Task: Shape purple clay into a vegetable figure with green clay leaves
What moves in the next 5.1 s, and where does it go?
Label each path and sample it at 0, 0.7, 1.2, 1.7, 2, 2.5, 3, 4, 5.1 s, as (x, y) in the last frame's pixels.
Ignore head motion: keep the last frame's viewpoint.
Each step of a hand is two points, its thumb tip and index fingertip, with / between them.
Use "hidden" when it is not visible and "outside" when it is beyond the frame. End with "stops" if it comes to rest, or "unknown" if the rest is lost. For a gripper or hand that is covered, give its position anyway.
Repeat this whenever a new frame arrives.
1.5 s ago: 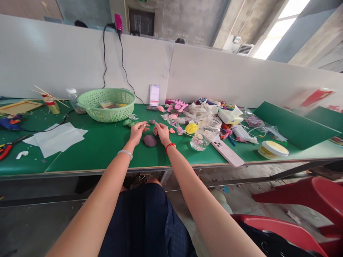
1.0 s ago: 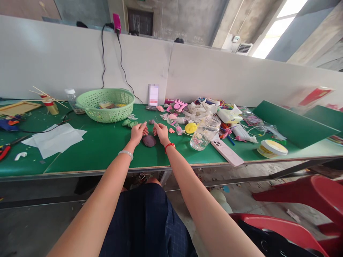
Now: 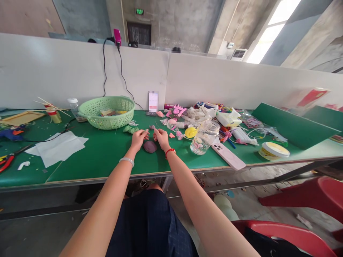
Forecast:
right hand: (153, 128)/(154, 135) (150, 132)/(148, 131) (148, 134)/(149, 133) (151, 129)/(155, 135) (148, 130)/(154, 138) (152, 124)/(152, 136) (152, 125)/(152, 135) (150, 127)/(151, 136) (152, 124)/(152, 135)

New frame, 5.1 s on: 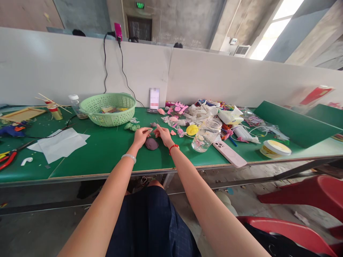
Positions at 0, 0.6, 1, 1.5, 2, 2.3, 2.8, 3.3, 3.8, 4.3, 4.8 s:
thin pale wire: hidden hidden hidden (146, 126) (135, 122) (135, 122) (117, 129) stops
left hand: (153, 130)/(153, 130) (153, 126)/(151, 135) (152, 127)/(150, 136) (147, 126)/(148, 127) (134, 124)/(137, 124) (132, 127)/(135, 124) (133, 126)/(136, 127) (135, 127)/(139, 128) (151, 134)/(152, 127) (149, 133)/(151, 132) (147, 132)/(148, 135)
right hand: (154, 121)/(154, 132) (151, 125)/(155, 133) (151, 126)/(154, 133) (156, 122)/(159, 130) (154, 123)/(158, 131) (155, 123)/(158, 131) (155, 123)/(158, 131) (155, 124)/(157, 130) (151, 129)/(153, 133) stops

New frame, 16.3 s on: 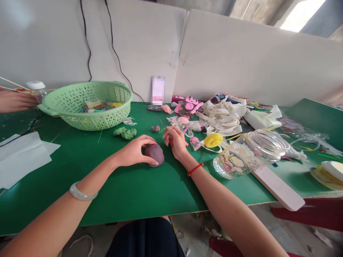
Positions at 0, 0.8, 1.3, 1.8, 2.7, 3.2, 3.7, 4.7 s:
large purple clay lump: (154, 155) (152, 143) stops
small green clay piece: (164, 138) (161, 135) (160, 135) stops
left hand: (157, 163)/(158, 147) (153, 144)/(154, 128) (156, 146)/(157, 129) (158, 142)/(159, 133) (157, 143)/(158, 132) stops
right hand: (165, 126)/(167, 133) (161, 128)/(164, 134) (160, 128)/(165, 136) (160, 126)/(164, 135) (158, 128)/(161, 135) (157, 133)/(161, 136) (160, 129)/(161, 136) (160, 126)/(163, 136)

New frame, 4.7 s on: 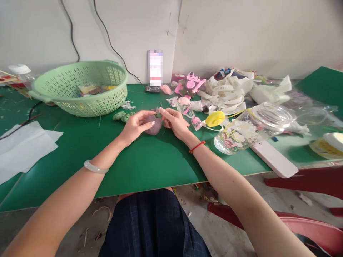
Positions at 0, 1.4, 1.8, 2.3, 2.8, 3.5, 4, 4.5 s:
left hand: (157, 123)/(157, 115) (161, 123)/(157, 112) (158, 118)/(154, 110) (158, 118)/(153, 110) (162, 121)/(157, 112) (164, 122)/(156, 123) (157, 113)/(153, 120) unknown
right hand: (159, 107)/(163, 118) (158, 109)/(161, 116) (161, 107)/(163, 116) (157, 110)/(159, 114) (158, 108)/(162, 115) (155, 111)/(163, 117) (160, 105)/(160, 111) (162, 103)/(162, 114)

